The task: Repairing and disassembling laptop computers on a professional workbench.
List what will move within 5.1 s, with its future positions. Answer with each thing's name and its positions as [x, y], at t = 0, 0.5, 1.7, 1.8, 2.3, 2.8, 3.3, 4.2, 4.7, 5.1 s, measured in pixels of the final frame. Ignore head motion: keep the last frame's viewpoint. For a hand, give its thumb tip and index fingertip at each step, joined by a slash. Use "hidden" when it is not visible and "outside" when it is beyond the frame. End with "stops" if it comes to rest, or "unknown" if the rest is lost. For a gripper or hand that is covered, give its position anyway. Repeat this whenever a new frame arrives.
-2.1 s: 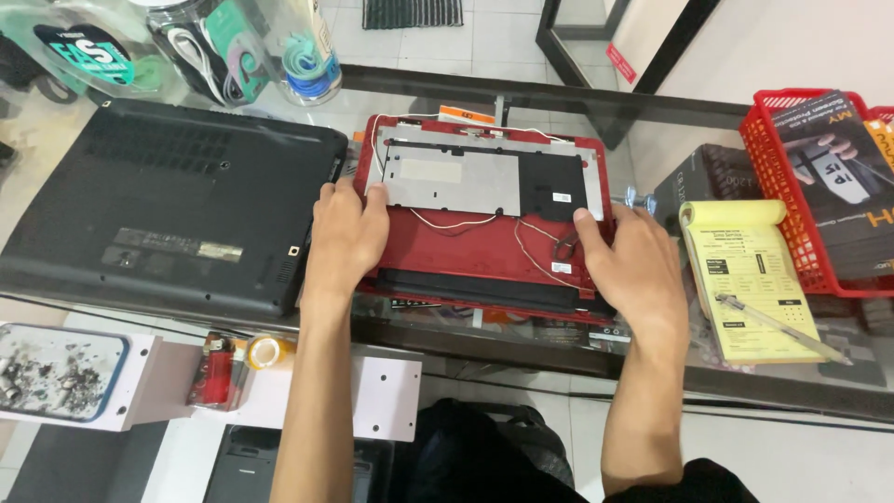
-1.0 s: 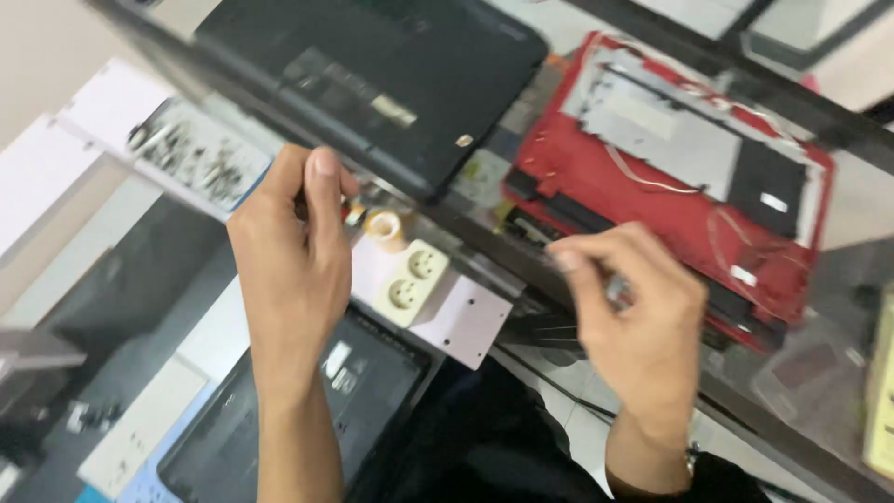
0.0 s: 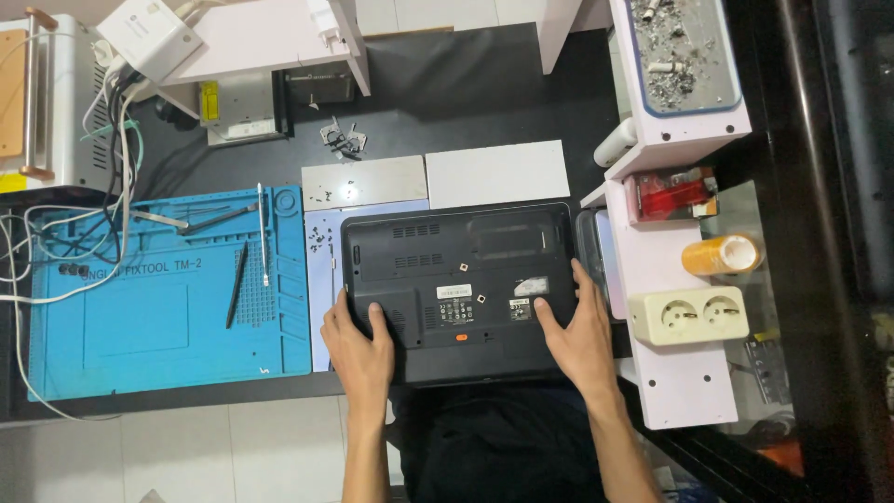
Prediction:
black laptop with white labels and orange latch: [458, 293] [475, 289] [490, 285] [489, 279] [483, 280] [481, 292] stops
black-handled screwdriver: [334, 279] [334, 279] [334, 279] [334, 279] [334, 279] [334, 279] [334, 279] [339, 270] [342, 247] [337, 260]
left hand: [375, 306]/[344, 286] [377, 306]/[342, 299] [385, 280]/[358, 273] [385, 271]/[362, 263] [379, 273]/[359, 262] [378, 282]/[353, 275] [380, 274]/[356, 270] [340, 273]/[332, 277] [342, 251]/[333, 253] [340, 266]/[329, 267]
right hand: [539, 301]/[578, 260] [552, 303]/[581, 267] [576, 300]/[603, 272] [575, 301]/[601, 273] [569, 300]/[595, 270] [566, 299]/[588, 265] [562, 299]/[585, 264] [563, 293]/[586, 262] [563, 295]/[580, 263] [561, 290]/[577, 259]

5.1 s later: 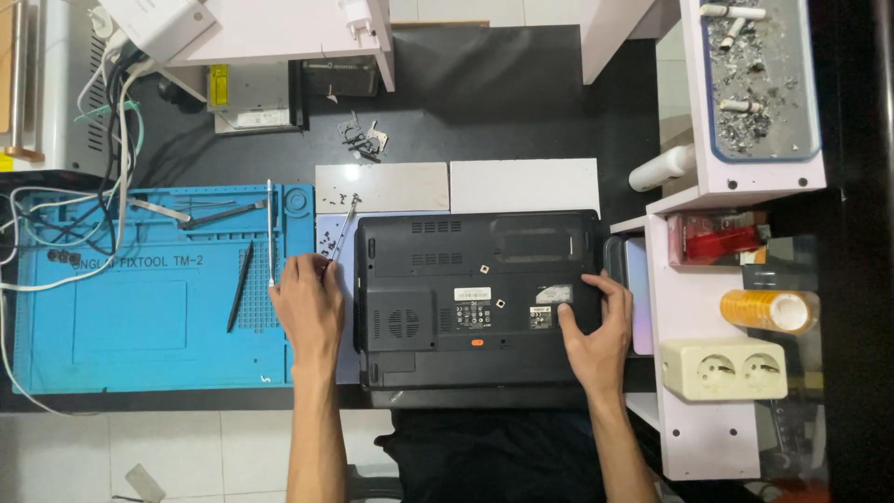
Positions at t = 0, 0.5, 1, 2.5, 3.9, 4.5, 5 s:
black-handled screwdriver: [334, 254] [323, 276] [324, 278] [342, 250] [360, 303] stops
bunch of tiny black screws: [328, 242] [331, 238] [332, 236] [354, 201] [359, 253] stops
left hand: [335, 265]/[324, 265] [323, 289]/[315, 291] [319, 291]/[310, 296] [335, 260]/[328, 263] [368, 323]/[350, 315] [401, 321]/[356, 319] [398, 320]/[354, 316]

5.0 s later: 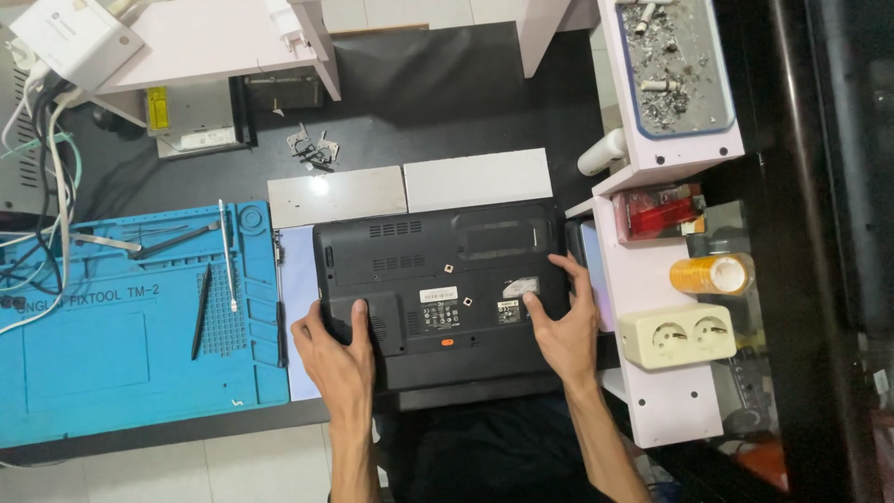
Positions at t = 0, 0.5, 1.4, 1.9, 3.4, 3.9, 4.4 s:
black laptop with white labels and orange latch: [443, 298] [449, 293] [446, 295] [449, 302] [448, 252] stops
left hand: [360, 307]/[318, 302] [363, 292]/[320, 289] [364, 295]/[320, 292] [357, 319]/[320, 304] [356, 243]/[319, 234] [364, 235]/[323, 234] [365, 235]/[322, 235]
right hand: [527, 298]/[555, 257] [533, 298]/[563, 258] [533, 296]/[567, 252] [539, 296]/[597, 247] [515, 228]/[568, 183] stops

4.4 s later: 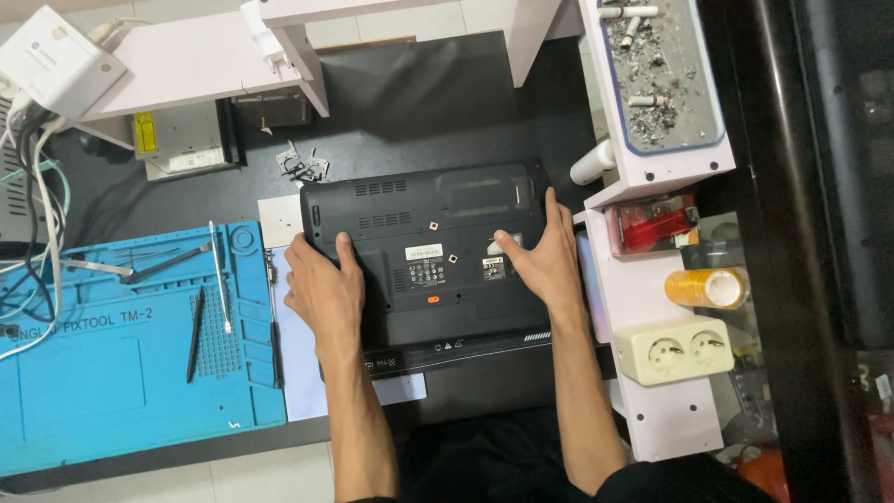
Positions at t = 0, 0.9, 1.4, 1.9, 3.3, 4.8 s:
right hand: [499, 237]/[557, 189] [492, 229]/[553, 184] [491, 234]/[545, 183] [493, 235]/[537, 187] [493, 230]/[552, 178] [508, 230]/[546, 184]

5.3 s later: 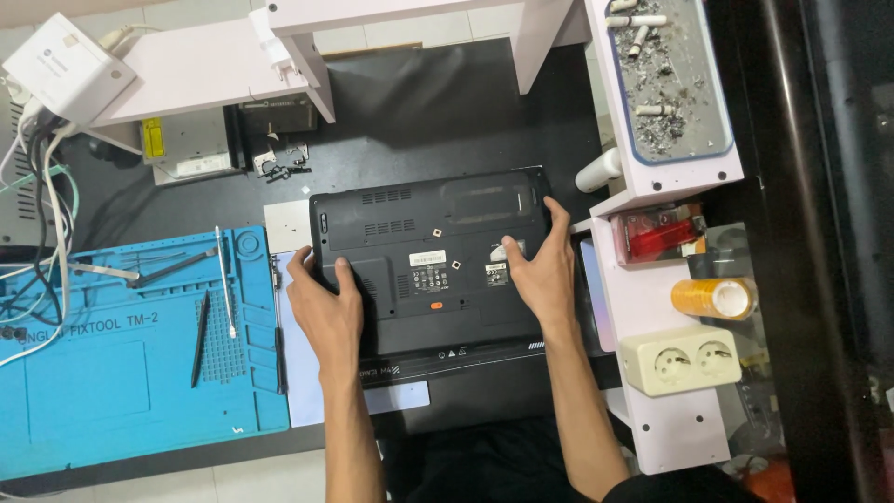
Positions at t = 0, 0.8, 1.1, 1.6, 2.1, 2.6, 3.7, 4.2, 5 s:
left hand: [342, 263]/[305, 250] [344, 267]/[307, 252] [342, 266]/[308, 255] [342, 269]/[309, 263] [332, 270]/[295, 259] [328, 273]/[293, 260] [324, 251]/[304, 234] [335, 246]/[307, 233] [338, 241]/[309, 229]
right hand: [506, 241]/[550, 197] [502, 244]/[559, 196] [509, 244]/[561, 198] [513, 246]/[564, 200] [507, 243]/[576, 192] [508, 235]/[565, 191] [498, 208]/[547, 160] [490, 203]/[535, 156] [494, 203]/[533, 158]

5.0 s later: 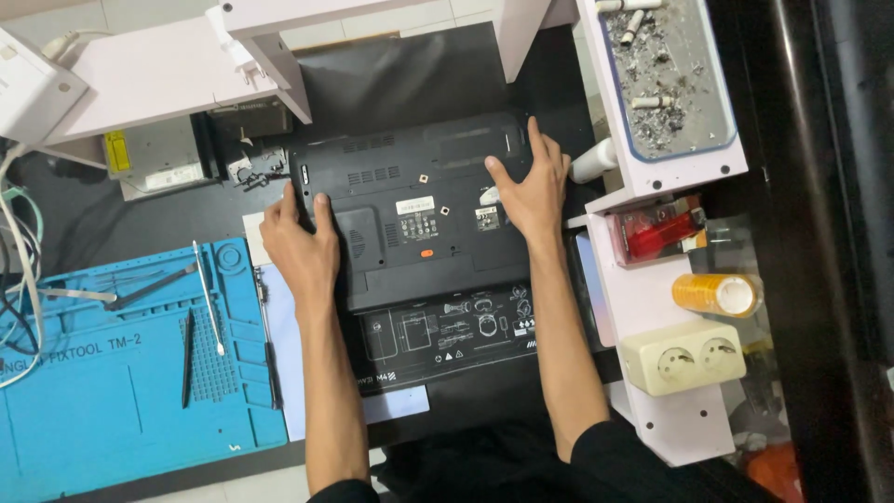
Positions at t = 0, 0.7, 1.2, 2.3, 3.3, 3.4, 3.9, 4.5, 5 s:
black laptop with white labels and orange latch: [419, 212] [434, 211] [434, 216] [428, 183] stops
left hand: [321, 193]/[290, 179] [327, 193]/[298, 178] [329, 193]/[300, 177] [326, 154]/[297, 135] [439, 220]/[427, 194] [439, 222]/[430, 189] [444, 228]/[444, 177] [433, 215]/[443, 171] [436, 222]/[438, 181]
right hand: [490, 161]/[534, 114] [489, 152]/[526, 110] [491, 155]/[527, 114] [448, 224]/[449, 191] [436, 259]/[454, 194] [435, 261]/[452, 191] [437, 260]/[449, 195] [443, 268]/[449, 198] [451, 270]/[457, 212]

